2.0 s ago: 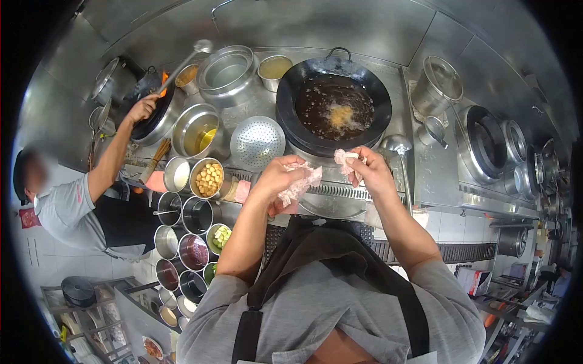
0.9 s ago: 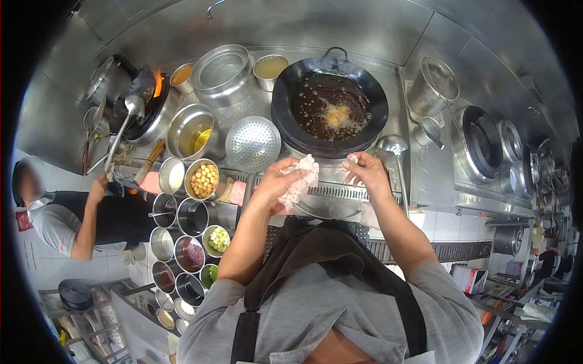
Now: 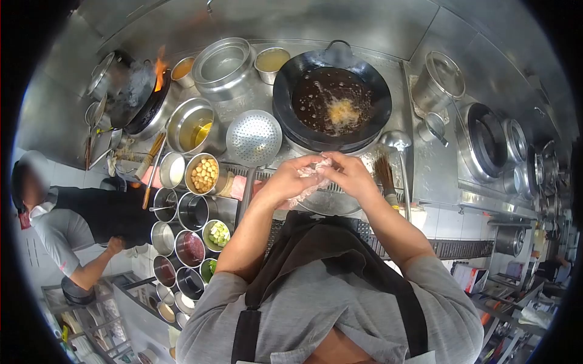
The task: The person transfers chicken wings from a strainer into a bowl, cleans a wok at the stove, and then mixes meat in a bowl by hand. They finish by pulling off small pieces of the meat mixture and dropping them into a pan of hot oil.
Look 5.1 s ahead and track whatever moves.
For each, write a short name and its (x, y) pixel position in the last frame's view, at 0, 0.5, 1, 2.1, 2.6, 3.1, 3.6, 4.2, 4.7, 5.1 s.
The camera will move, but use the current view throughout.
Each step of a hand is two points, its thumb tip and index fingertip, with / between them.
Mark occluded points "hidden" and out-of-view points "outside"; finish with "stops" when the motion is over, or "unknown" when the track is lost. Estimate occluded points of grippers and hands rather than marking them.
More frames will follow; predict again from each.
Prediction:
lump of pink meat mixture: (312, 177) (300, 181) (288, 181) (301, 176) (292, 177) (298, 177) (301, 175) (289, 172) (272, 176) (260, 181)
small piece of meat mixture: hidden (345, 161) (344, 140) hidden hidden hidden hidden hidden hidden hidden
small piece of meat mixture: hidden hidden hidden hidden hidden hidden (338, 158) (353, 166) (334, 124) (305, 111)
left hand: (322, 178)/(324, 159) (305, 172)/(306, 160) (290, 165)/(290, 160) (305, 173)/(305, 155) (297, 169)/(300, 157) (307, 172)/(310, 163) (310, 167)/(310, 161) (288, 154)/(290, 150) (267, 160)/(269, 159) (251, 167)/(256, 162)
right hand: (325, 168)/(325, 154) (348, 156)/(344, 155) (341, 142)/(344, 147) (318, 177)/(318, 161) (317, 168)/(313, 152) (320, 164)/(320, 165) (340, 157)/(338, 161) (351, 153)/(357, 155) (329, 128)/(336, 125) (350, 129)/(346, 112)

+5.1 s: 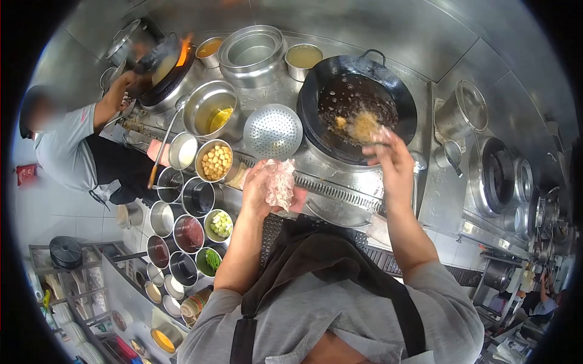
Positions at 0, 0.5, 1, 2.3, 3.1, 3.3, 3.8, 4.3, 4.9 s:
lump of pink meat mixture: (281, 184) (323, 173) (325, 172) (311, 178) (289, 184) (291, 182) (352, 164) (348, 174) (331, 174)
small piece of meat mixture: hidden hidden hidden (367, 178) (402, 119) (395, 116) hidden hidden hidden
left hand: (273, 167)/(278, 163) (318, 172)/(327, 153) (320, 174)/(325, 151) (315, 167)/(318, 162) (286, 171)/(289, 166) (286, 167)/(290, 162) (327, 149)/(342, 134) (344, 192)/(353, 155) (326, 173)/(330, 154)
right hand: (382, 149)/(381, 131) (338, 180)/(338, 162) (350, 173)/(349, 169) (376, 163)/(375, 167) (418, 115)/(421, 110) (417, 147)/(418, 138) (361, 189)/(363, 167) (354, 180)/(354, 171) (360, 184)/(358, 177)

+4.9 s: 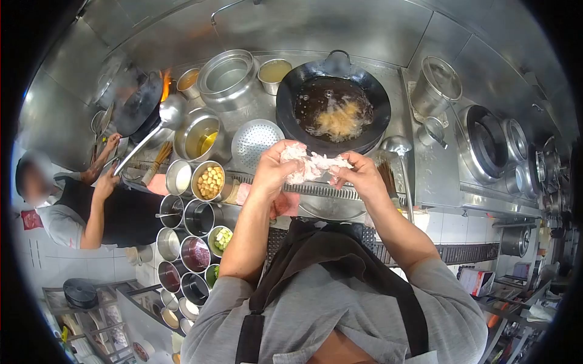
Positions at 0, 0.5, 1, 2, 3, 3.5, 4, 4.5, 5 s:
lump of pink meat mixture: (306, 165) (318, 180) (304, 177) (273, 182) (297, 168) (293, 171) (299, 172) (291, 165) (310, 174)
small piece of meat mixture: hidden hidden (352, 167) (333, 133) hidden hidden hidden hidden hidden
left hand: (301, 164)/(302, 147) (324, 180)/(324, 170) (308, 169)/(311, 163) (273, 174)/(273, 172) (297, 174)/(299, 152) (292, 176)/(288, 147) (297, 170)/(292, 147) (281, 158)/(283, 146) (312, 180)/(315, 168)
right hand: (336, 169)/(333, 163) (329, 175)/(333, 177) (356, 155)/(349, 162) (335, 131)/(335, 128) (311, 171)/(309, 151) (311, 168)/(309, 165) (313, 172)/(311, 173) (310, 174)/(308, 159) (314, 179)/(318, 170)

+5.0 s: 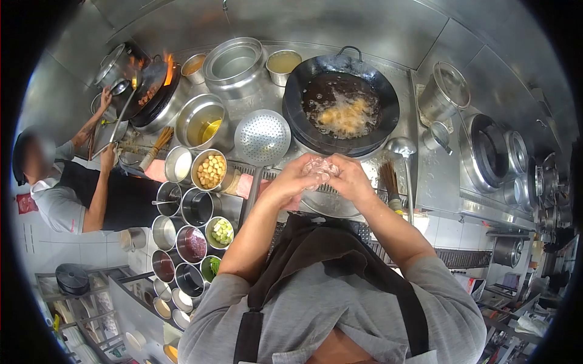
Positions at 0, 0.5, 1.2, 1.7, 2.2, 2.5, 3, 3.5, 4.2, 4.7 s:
lump of pink meat mixture: (320, 170) (308, 159) (326, 164) (305, 162) (313, 167) (317, 172) (303, 165) (292, 162) (286, 165) (296, 166)
small piece of meat mixture: hidden hidden hidden hidden hidden hidden (347, 167) (351, 150) (373, 124) (374, 107)
left hand: (322, 177)/(325, 165) (308, 161)/(307, 146) (327, 174)/(328, 163) (296, 144)/(305, 143) (311, 155)/(316, 145) (316, 161)/(324, 150) (294, 148)/(300, 138) (280, 144)/(286, 137) (276, 149)/(280, 141) (293, 153)/(296, 146)
right hand: (324, 175)/(328, 167) (338, 166)/(339, 164) (328, 160)/(325, 156) (335, 159)/(331, 157) (320, 176)/(320, 169) (322, 181)/(321, 179) (346, 164)/(344, 167) (348, 152)/(353, 157) (372, 128)/(376, 123) (393, 113)/(393, 106)

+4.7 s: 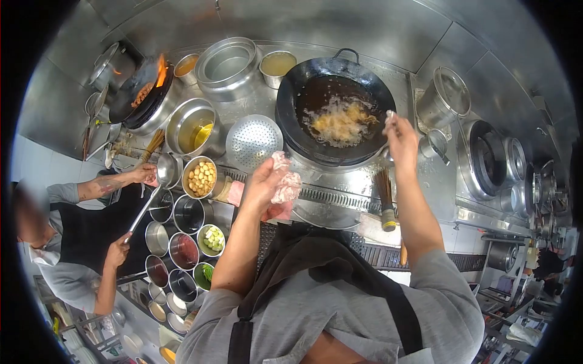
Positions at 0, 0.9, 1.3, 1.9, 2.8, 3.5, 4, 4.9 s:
lump of pink meat mixture: (285, 181) (309, 188) (307, 189) (281, 182) (303, 180) (310, 181) (308, 179) (314, 181)
left hand: (282, 168)/(286, 160) (311, 186)/(315, 180) (311, 187)/(313, 185) (282, 176)/(283, 169) (293, 186)/(304, 158) (302, 197)/(301, 157) (304, 187)/(305, 166) (300, 174)/(304, 164)
right hand: (389, 126)/(390, 118) (322, 179)/(320, 170) (316, 191)/(315, 174) (382, 126)/(374, 116) (317, 188)/(316, 166) (322, 183)/(319, 176) (321, 183)/(319, 175) (330, 184)/(326, 183)

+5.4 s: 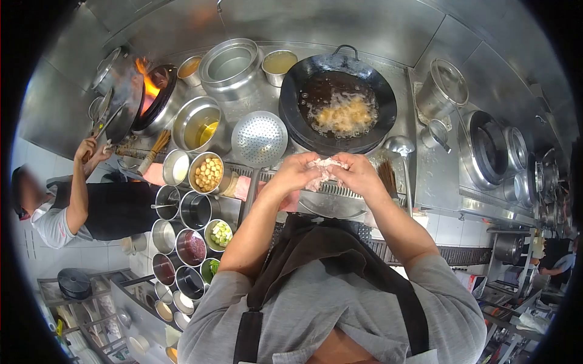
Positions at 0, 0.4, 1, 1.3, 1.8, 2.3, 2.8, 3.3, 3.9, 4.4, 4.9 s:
lump of pink meat mixture: (322, 171) (313, 165) (318, 171) (322, 179) (292, 170) (283, 171) (265, 181) (258, 185) (271, 172) (298, 171) (297, 165)
small piece of meat mixture: hidden hidden hidden (337, 155) (361, 148) (352, 135) (318, 114) (309, 86) hidden hidden hidden
left hand: (318, 173)/(324, 165) (305, 156)/(310, 153) (319, 172)/(325, 159) (323, 178)/(334, 165) (294, 163)/(296, 156) (283, 163)/(286, 158) (264, 174)/(266, 169) (256, 177)/(258, 172) (265, 163)/(267, 153) (295, 176)/(295, 142) (296, 177)/(293, 137)
right hand: (330, 168)/(329, 168) (335, 165)/(331, 166) (335, 161)/(333, 159) (329, 164)/(331, 157) (357, 151)/(358, 143) (350, 140)/(355, 132) (321, 113)/(319, 104) (320, 79)/(312, 70) (318, 138)/(315, 128) (311, 170)/(309, 166) (304, 174)/(305, 162)

